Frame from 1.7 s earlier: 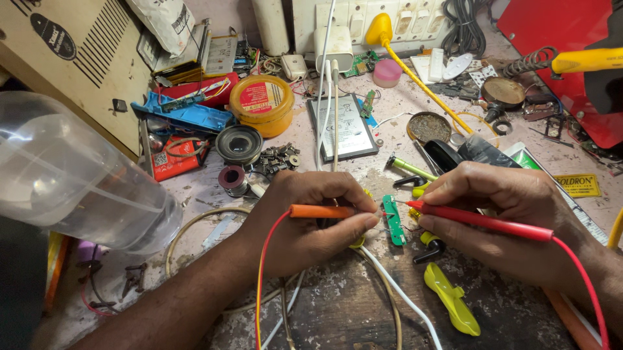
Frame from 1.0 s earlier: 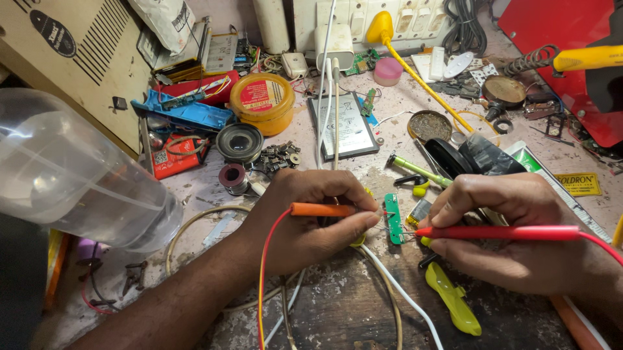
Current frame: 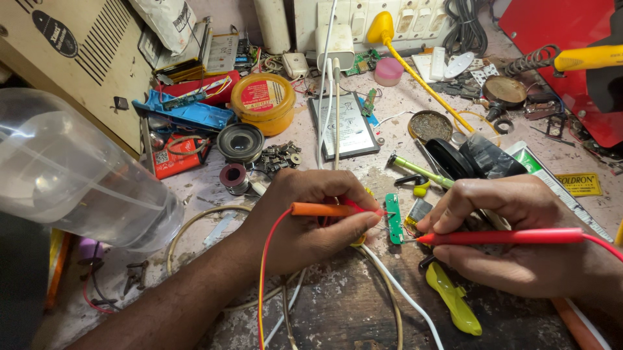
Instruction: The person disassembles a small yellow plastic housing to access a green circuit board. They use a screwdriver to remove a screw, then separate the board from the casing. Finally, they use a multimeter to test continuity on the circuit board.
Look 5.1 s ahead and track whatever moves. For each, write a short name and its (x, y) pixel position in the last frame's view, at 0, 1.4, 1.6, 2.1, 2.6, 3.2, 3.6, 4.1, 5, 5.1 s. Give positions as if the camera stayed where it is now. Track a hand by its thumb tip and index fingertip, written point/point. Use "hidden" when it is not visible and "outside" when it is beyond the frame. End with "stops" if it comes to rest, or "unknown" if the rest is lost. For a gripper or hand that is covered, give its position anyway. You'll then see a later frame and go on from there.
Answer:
red multimeter probe: (500, 236) (484, 234) (485, 233) (483, 231) (480, 230) (489, 206) stops
right hand: (442, 256)/(449, 240) (435, 248)/(437, 235) (434, 245)/(437, 235) (433, 243)/(436, 233) (433, 241)/(432, 226) (456, 230)/(439, 214) stops

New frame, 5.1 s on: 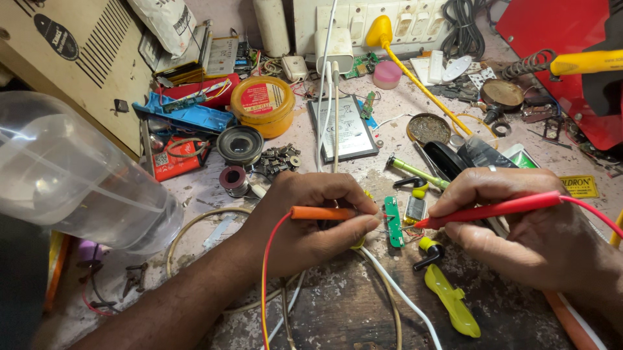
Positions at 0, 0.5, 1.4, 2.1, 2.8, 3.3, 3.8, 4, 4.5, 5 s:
orange multimeter probe: (326, 214) (327, 214) (329, 214) (333, 216) (332, 216) (320, 222) (321, 223) (320, 221) (319, 220) (305, 211)
red multimeter probe: (490, 210) (501, 209) (497, 261) (493, 263) (489, 265) (480, 268) (485, 268) (477, 267) (489, 260) (473, 263)
left hand: (373, 225)/(368, 215) (373, 226)/(370, 215) (375, 226)/(372, 214) (377, 229)/(374, 218) (375, 230)/(372, 220) (369, 236)/(367, 226) (369, 237)/(367, 226) (368, 236)/(366, 226) (366, 231)/(363, 222) (367, 199)/(357, 201)
right hand: (455, 232)/(440, 217) (463, 230)/(435, 210) (435, 255)/(436, 241) (434, 255)/(435, 240) (428, 255)/(434, 242) (429, 261)/(429, 244) (427, 259)/(429, 243) (425, 258)/(428, 245) (435, 246)/(433, 229) (403, 250)/(413, 226)

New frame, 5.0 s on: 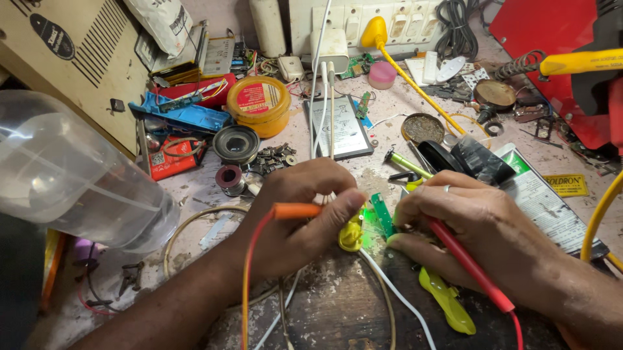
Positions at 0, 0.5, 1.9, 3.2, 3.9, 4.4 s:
orange multimeter probe: (302, 210) (290, 211) (356, 229) (362, 250) (364, 249) (360, 253)
red multimeter probe: (467, 261) (533, 240) (489, 220) (485, 220) stops
small green circuit board: (384, 216) (390, 218) (396, 213) (397, 208) stops
left hand: (363, 198)/(353, 200) (338, 189)/(366, 199) (397, 244)/(387, 217) (390, 247)/(392, 234) stops
right hand: (399, 248)/(408, 225) (439, 209)/(419, 206) (432, 235)/(430, 214) (429, 234)/(428, 217) stops

